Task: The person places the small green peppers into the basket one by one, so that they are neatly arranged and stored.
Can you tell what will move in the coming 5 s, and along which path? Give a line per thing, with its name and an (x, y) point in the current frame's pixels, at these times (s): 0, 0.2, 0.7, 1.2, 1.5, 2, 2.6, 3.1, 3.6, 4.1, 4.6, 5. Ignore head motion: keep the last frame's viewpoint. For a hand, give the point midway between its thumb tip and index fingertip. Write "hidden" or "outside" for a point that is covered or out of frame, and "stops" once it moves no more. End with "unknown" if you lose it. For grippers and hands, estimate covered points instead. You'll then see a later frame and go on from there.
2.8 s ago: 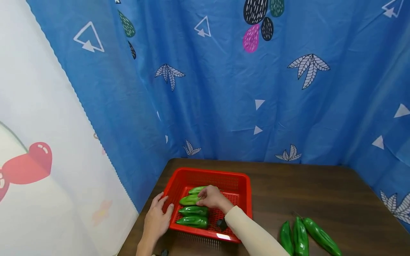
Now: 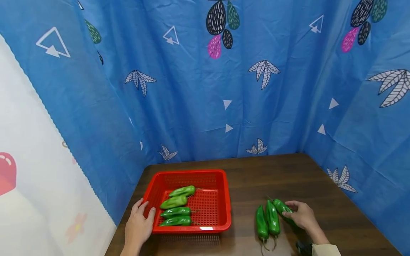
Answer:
green pepper: (286, 212) (286, 211) (281, 195) (265, 173) (254, 162) (230, 152) (199, 164) (191, 177) (195, 189) (199, 195) stops
right hand: (285, 211) (285, 210) (282, 195) (265, 173) (255, 161) (230, 153) (199, 165) (190, 177) (194, 189) (197, 196) (196, 194) (194, 189)

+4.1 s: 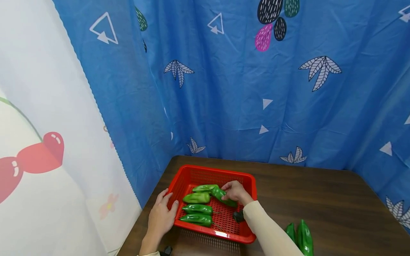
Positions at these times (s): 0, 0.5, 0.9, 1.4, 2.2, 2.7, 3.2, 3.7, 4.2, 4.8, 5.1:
green pepper: (305, 238) (305, 238) (305, 238) (305, 238) (305, 238) (305, 238) (308, 247) (307, 246) (309, 245) (308, 233) (307, 213)
right hand: (222, 197) (221, 195) (220, 190) (234, 171) (288, 174) (309, 211) (307, 233) (303, 236) (303, 236) (305, 222) (304, 205)

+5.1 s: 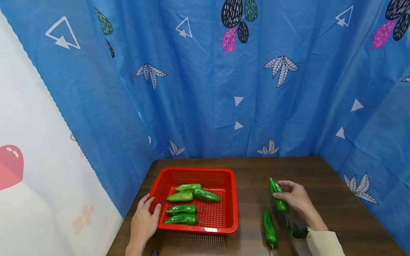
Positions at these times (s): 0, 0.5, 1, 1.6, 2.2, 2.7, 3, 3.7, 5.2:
green pepper: (278, 196) (265, 178) (236, 171) (212, 178) (200, 190) (198, 196) (200, 200) (205, 202) (206, 208)
right hand: (277, 190) (263, 173) (234, 167) (210, 175) (197, 187) (195, 195) (196, 199) (203, 202) (205, 207)

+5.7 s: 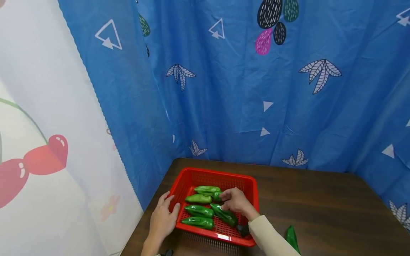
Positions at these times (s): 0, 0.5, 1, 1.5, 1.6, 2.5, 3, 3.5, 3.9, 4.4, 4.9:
green pepper: (292, 239) (292, 239) (292, 239) (292, 239) (292, 239) outside (293, 251) (292, 247) (294, 234) (292, 200) (257, 180)
right hand: (221, 205) (230, 176) (261, 170) (293, 202) (295, 210) (288, 250) (288, 247) (288, 242) (292, 228) (289, 196) (254, 177)

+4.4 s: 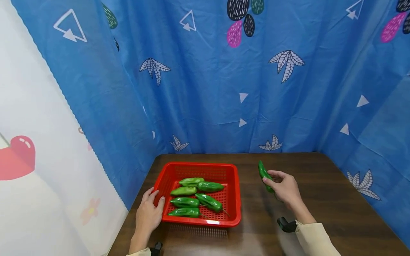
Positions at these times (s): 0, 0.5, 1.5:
green pepper: (267, 177) (235, 163) (203, 184)
right hand: (266, 177) (234, 163) (203, 189)

